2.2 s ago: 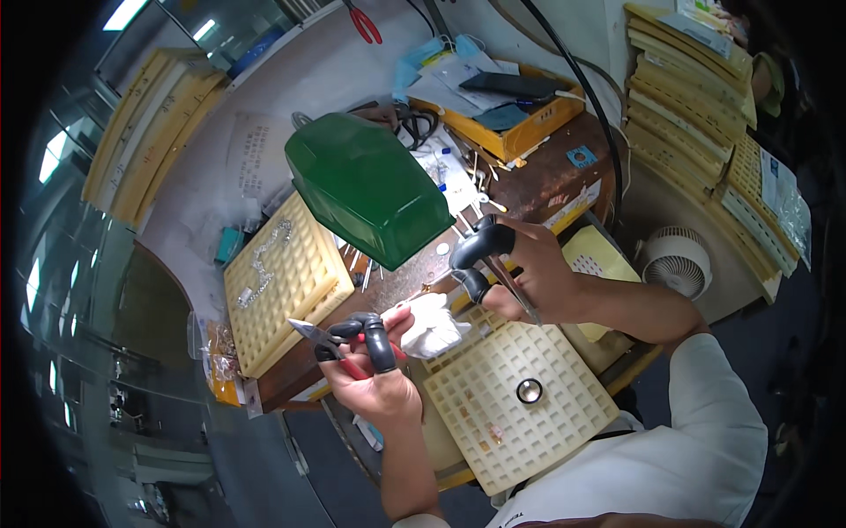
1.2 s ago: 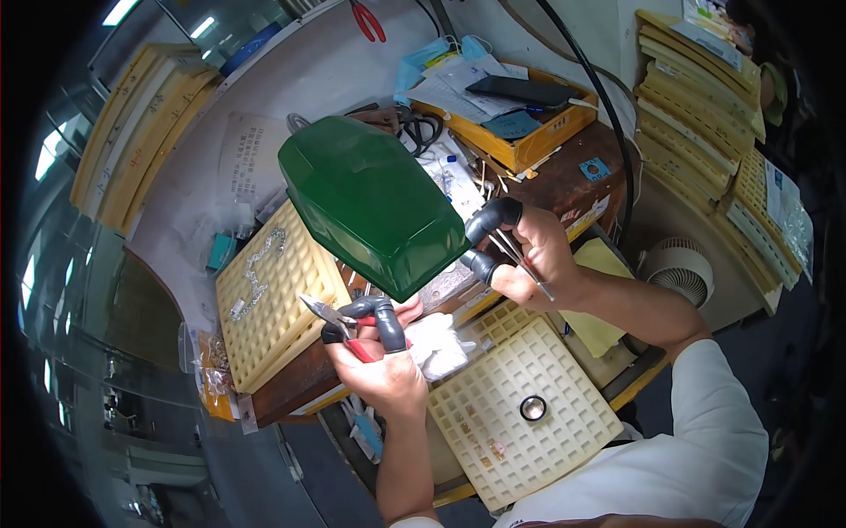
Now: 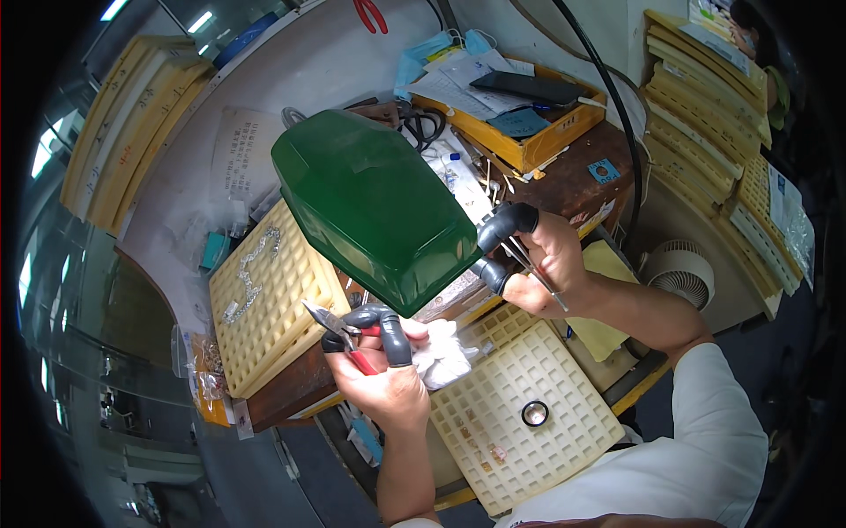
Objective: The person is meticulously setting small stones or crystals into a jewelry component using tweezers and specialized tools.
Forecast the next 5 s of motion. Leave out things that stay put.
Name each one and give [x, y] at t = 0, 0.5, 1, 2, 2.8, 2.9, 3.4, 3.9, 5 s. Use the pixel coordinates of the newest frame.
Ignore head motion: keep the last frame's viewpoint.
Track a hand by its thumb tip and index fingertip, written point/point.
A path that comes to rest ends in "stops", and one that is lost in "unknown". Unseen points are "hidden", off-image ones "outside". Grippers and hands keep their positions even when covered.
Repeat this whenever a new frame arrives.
red-handled pliers: [346, 334] [378, 369] [417, 401] [440, 372] [439, 376] [445, 376] stops
metal tweezers: [530, 265] [547, 286] [541, 352] [567, 340] [580, 320] [568, 306] [568, 313] [562, 307] [561, 303]
thin gold jewelry chain: hidden [455, 320] [472, 377] [503, 372] [514, 380] [519, 383] [526, 383] [515, 366] [513, 360]
left hand: [392, 323]/[362, 317] [423, 374]/[401, 360] [453, 408]/[429, 388] [500, 388]/[449, 397] [512, 391]/[475, 381] [516, 396]/[481, 380] [521, 396]/[492, 363] [518, 392]/[484, 374] [515, 384]/[479, 369]
right hand: [502, 278]/[489, 252] [515, 305]/[494, 273] [522, 375]/[499, 362] [541, 369]/[517, 352] [527, 353]/[520, 316] [532, 345]/[515, 309] [515, 348]/[517, 311] [521, 334]/[517, 310] [521, 332]/[516, 300]

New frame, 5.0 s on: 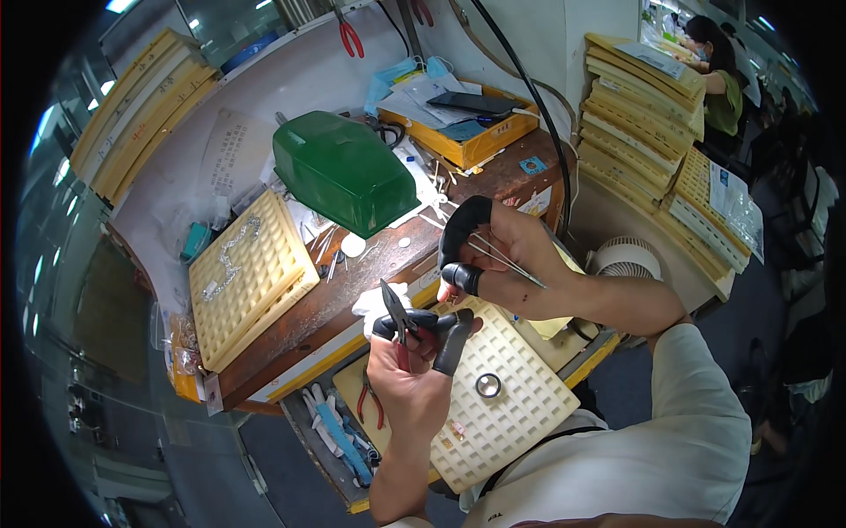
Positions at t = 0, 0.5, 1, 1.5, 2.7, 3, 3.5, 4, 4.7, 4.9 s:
red-handled pliers: [400, 322] [402, 321] [403, 320] [403, 320] [405, 323] [405, 324] [405, 327] [405, 329] [409, 399] [411, 404]
metal tweezers: [489, 252] [490, 251] [491, 249] [493, 249] [494, 245] [494, 245] [498, 245] [502, 247] [538, 360] [537, 364]
thin gold jewelry chain: [455, 306] [456, 305] [456, 301] [456, 299] [455, 302] [455, 302] [457, 303] [458, 309] [476, 382] [477, 387]
right hand: [459, 280]/[451, 249] [459, 275]/[453, 250] [461, 277]/[454, 247] [460, 272]/[454, 245] [461, 269]/[456, 238] [462, 269]/[456, 236] [463, 270]/[459, 238] [485, 276]/[468, 244] [512, 374]/[512, 359] [513, 378]/[511, 364]

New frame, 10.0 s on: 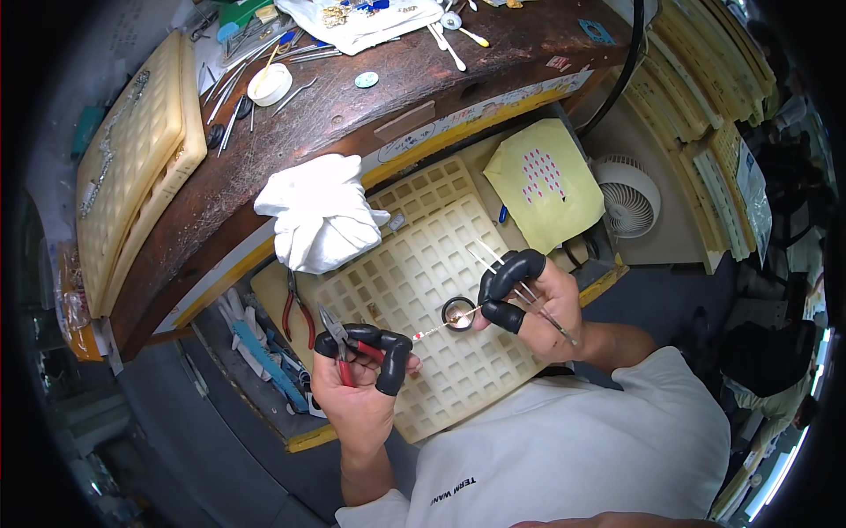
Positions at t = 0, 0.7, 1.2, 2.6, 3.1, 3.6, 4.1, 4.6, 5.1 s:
red-handled pliers: [342, 341] [342, 340] [340, 341] [342, 335] [342, 344] [335, 353] [338, 357] [374, 332] [347, 317]
metal tweezers: [526, 296] [523, 294] [523, 295] [521, 285] [522, 285] [505, 295] [495, 313] [508, 306] [495, 278]
thin gold jewelry chain: [444, 325] [443, 325] [443, 327] [439, 320] [438, 332] [434, 341] [433, 352] [443, 338] [424, 324]
left hand: [397, 349]/[366, 334] [398, 348]/[363, 332] [396, 348]/[363, 333] [397, 343]/[365, 328] [397, 345]/[377, 333] [385, 363]/[369, 341] [387, 371]/[368, 342] [406, 346]/[401, 330] [425, 342]/[376, 310]
right hand: [493, 313]/[498, 297] [492, 312]/[496, 296] [493, 313]/[496, 296] [488, 299]/[492, 286] [491, 310]/[495, 294] [484, 324]/[471, 308] [467, 352]/[456, 329] [473, 335]/[463, 316] [449, 325]/[433, 293]

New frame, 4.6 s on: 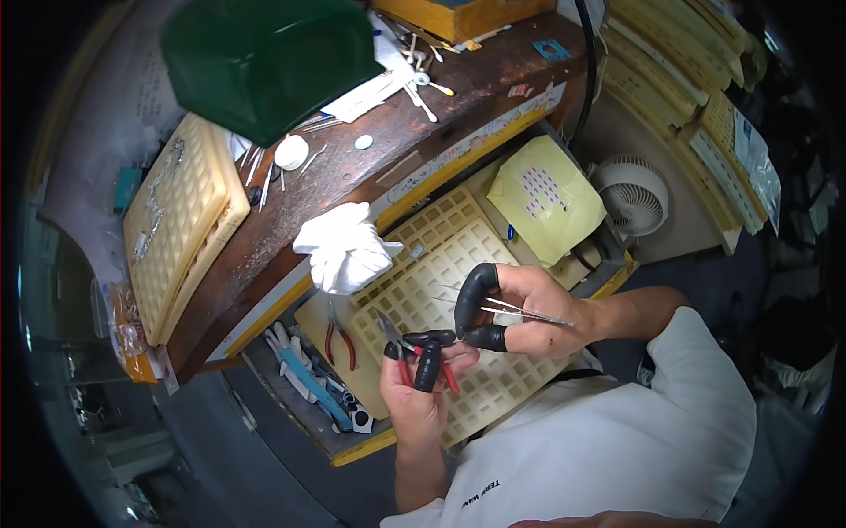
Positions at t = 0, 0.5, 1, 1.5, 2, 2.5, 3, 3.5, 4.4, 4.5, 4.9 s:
red-handled pliers: [402, 345] [375, 330] [318, 300] [284, 288] [283, 288] [286, 286] [288, 289] stops
metal tweezers: [509, 309] [480, 282] [448, 238] [423, 210] [425, 212] [425, 210] [425, 214] [428, 222] stops
thin gold jewelry chain: [459, 343] [434, 327] [386, 288] [351, 253] stops
left hand: [430, 355]/[425, 342] [440, 345]/[397, 322] [395, 307]/[351, 288] [337, 269]/[299, 263] [331, 266]/[298, 261] [333, 266]/[299, 260] [335, 272]/[298, 260] [335, 271]/[301, 264] stops
right hand: [481, 337]/[470, 321] [449, 324]/[434, 300] [405, 275]/[389, 253] [390, 239]/[361, 207] [386, 237]/[363, 207] [386, 236]/[363, 205] [381, 240]/[366, 208] [382, 250]/[368, 212] stops

